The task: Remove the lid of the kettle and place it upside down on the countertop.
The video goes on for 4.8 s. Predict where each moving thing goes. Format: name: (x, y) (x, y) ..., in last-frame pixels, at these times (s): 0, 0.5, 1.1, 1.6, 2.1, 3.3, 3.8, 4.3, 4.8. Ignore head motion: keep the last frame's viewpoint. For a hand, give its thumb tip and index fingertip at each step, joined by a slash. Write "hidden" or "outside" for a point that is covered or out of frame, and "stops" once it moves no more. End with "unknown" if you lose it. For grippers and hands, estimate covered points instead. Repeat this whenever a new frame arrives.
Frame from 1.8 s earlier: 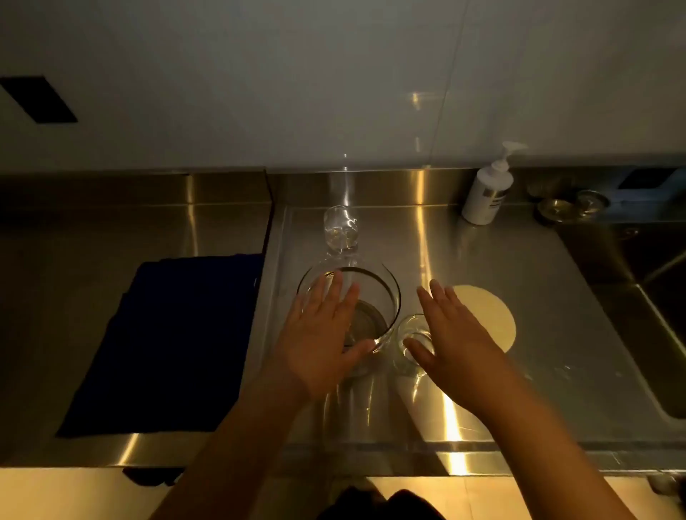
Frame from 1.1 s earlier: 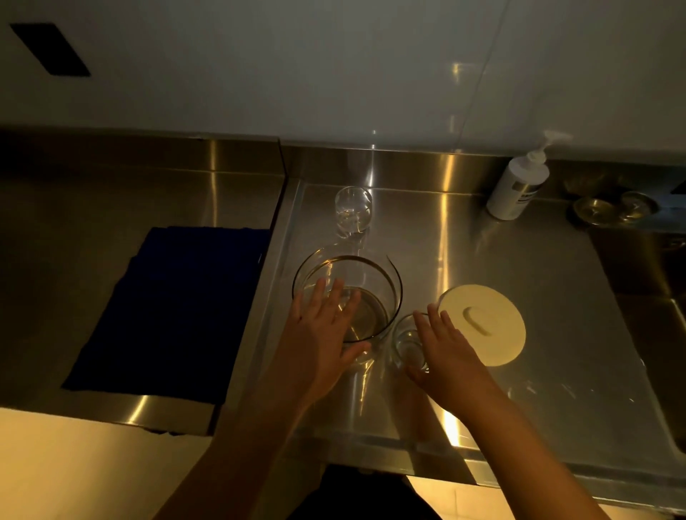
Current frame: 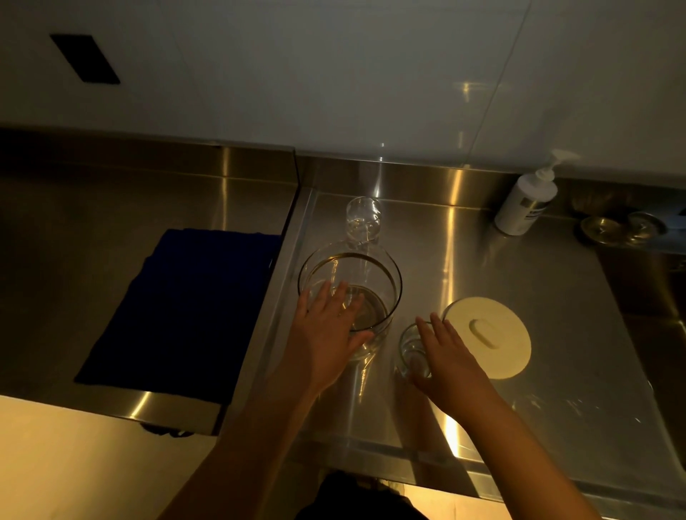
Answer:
glass kettle with cream base and handle: (352, 298) (352, 298) (352, 298) (352, 298) (353, 313) (342, 301) (347, 298) (355, 297) (354, 296)
clear drinking glass: (419, 348) (419, 348) (417, 343) (414, 346) (423, 345) (406, 320) (409, 318) (411, 321) (404, 326)
left hand: (371, 323)/(363, 285) (371, 323)/(363, 287) (361, 342)/(355, 296) (309, 351)/(338, 298) (317, 341)/(336, 287) (318, 288)/(353, 230) (325, 295)/(338, 246) (334, 291)/(369, 237) (336, 295)/(355, 257)
right hand: (401, 368)/(418, 307) (401, 371)/(417, 306) (401, 368)/(410, 299) (401, 373)/(405, 304) (412, 373)/(415, 301) (388, 342)/(408, 263) (390, 338)/(407, 259) (390, 342)/(415, 260) (383, 343)/(405, 264)

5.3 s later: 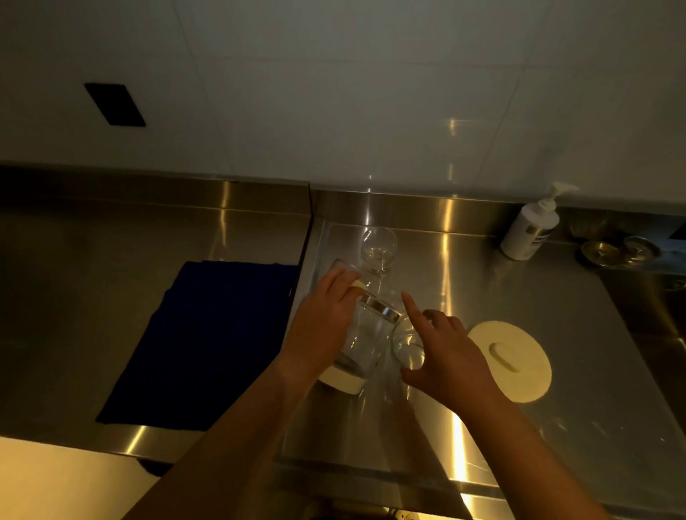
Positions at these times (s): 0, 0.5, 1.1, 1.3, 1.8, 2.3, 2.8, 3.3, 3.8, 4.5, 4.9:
glass kettle with cream base and handle: (359, 330) (269, 322) (173, 335) (143, 326) (82, 306) (105, 308) stops
clear drinking glass: (411, 344) (315, 340) (238, 339) (214, 336) (155, 330) (166, 340) (183, 349) (210, 352) (205, 357) (168, 346) (162, 352)
left hand: (341, 323)/(358, 289) (260, 301)/(269, 290) (169, 310)/(169, 308) (136, 303)/(141, 300) (81, 277)/(90, 283) (123, 291)/(136, 274) (132, 305)/(145, 291) (129, 304)/(138, 293) (132, 301)/(139, 293) (133, 301)/(143, 290) (137, 299)/(144, 291)
right hand: (393, 365)/(413, 284) (303, 363)/(314, 280) (230, 365)/(227, 297) (206, 361)/(209, 301) (140, 348)/(163, 292) (158, 359)/(177, 308) (188, 371)/(193, 315) (193, 375)/(209, 316) (175, 364)/(194, 313) (149, 356)/(162, 314) (142, 360)/(160, 321)

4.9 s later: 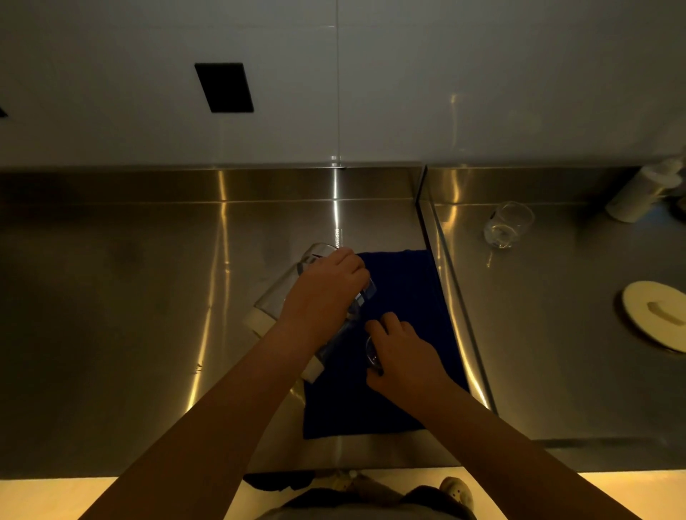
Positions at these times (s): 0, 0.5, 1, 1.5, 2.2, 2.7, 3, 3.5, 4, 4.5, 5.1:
glass kettle with cream base and handle: (312, 311) (310, 311) (305, 311) (307, 309) (331, 287) (345, 288) (346, 277) (346, 275) (351, 268) (359, 260) (360, 257)
left hand: (351, 298)/(360, 288) (349, 321)/(358, 278) (317, 302)/(312, 251) (288, 319)/(287, 273) (345, 261)/(345, 237) (392, 255)/(390, 220) (399, 248)/(380, 200) (386, 265)/(355, 212) (381, 286)/(355, 223) (383, 298)/(364, 219) (381, 286)/(374, 216)
right hand: (361, 364)/(363, 320) (349, 331)/(355, 284) (333, 316)/(319, 272) (316, 306)/(303, 269) (365, 285)/(356, 238) (396, 269)/(388, 229) (403, 272)/(391, 223) (388, 276)/(369, 231) (364, 271)/(364, 221) (369, 289)/(369, 220) (374, 273)/(381, 224)

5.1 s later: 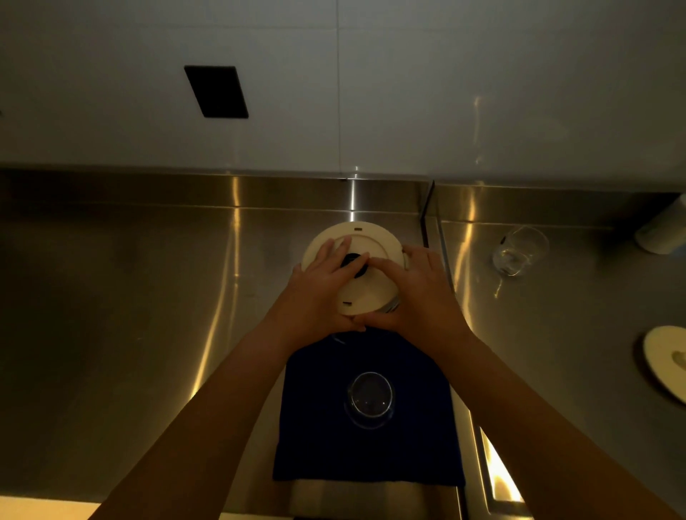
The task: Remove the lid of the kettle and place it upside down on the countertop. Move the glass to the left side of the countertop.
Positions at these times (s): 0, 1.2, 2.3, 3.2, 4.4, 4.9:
small clear glass cup: (520, 252) (520, 252) (520, 252) (520, 247) (573, 291) (582, 313)
round cream kettle lid: (669, 360) (669, 360) (669, 360) (682, 372) (643, 363) (623, 362)
left hand: (365, 326)/(363, 248) (389, 338)/(383, 268) (574, 332)/(569, 279) (548, 265)/(545, 230) (596, 301)/(597, 269) (608, 330)/(610, 294)
right hand: (354, 316)/(369, 257) (373, 319)/(388, 273) (642, 369)/(653, 328) (676, 363)/(685, 335) (652, 370)/(650, 327) (633, 373)/(627, 329)

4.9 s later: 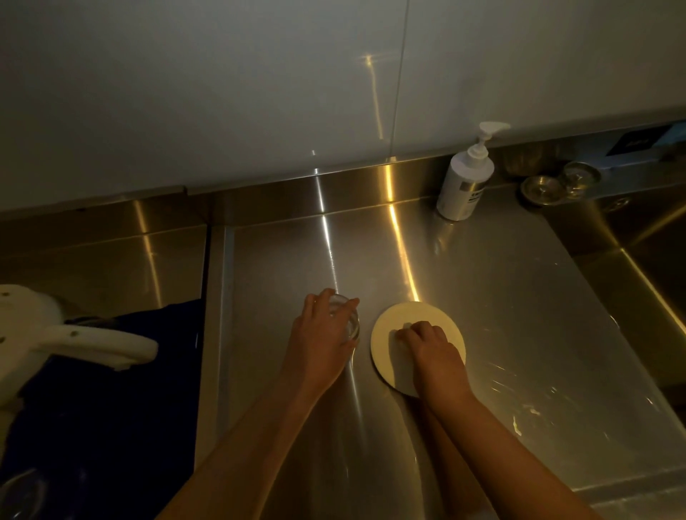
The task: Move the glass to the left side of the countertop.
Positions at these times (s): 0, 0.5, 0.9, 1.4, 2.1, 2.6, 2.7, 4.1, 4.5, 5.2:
small clear glass cup: (338, 318) (334, 323) (330, 331) (280, 365) outside outside outside outside outside outside
round cream kettle lid: (418, 348) (417, 352) (415, 353) (367, 367) outside outside outside outside outside outside
left hand: (356, 335)/(357, 293) (352, 340)/(349, 296) (351, 349)/(333, 296) (303, 387)/(275, 331) outside outside outside outside outside outside
right hand: (399, 370)/(396, 321) (399, 373)/(398, 324) (401, 380)/(397, 327) (364, 405)/(345, 345) outside outside outside outside outside outside

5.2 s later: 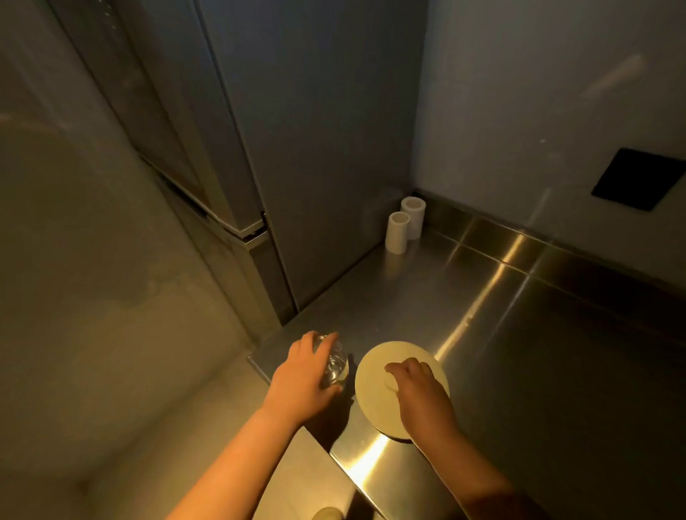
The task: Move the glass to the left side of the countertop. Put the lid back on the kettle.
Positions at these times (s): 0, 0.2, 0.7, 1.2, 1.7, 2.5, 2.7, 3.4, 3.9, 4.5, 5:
small clear glass cup: (328, 361) (329, 345) (337, 338) (339, 340) (331, 333) (331, 333) hidden hidden hidden hidden hidden
round cream kettle lid: (402, 389) (396, 376) (391, 371) (397, 380) (398, 370) stops
left hand: (344, 381)/(336, 325) (340, 360)/(338, 309) (339, 347)/(347, 301) (339, 354)/(352, 306) (413, 402)/(434, 353) outside outside outside outside unknown
right hand: (393, 408)/(385, 362) (386, 389)/(383, 348) (358, 403)/(384, 362) (380, 382)/(395, 346) (462, 434)/(477, 404) outside outside outside unknown

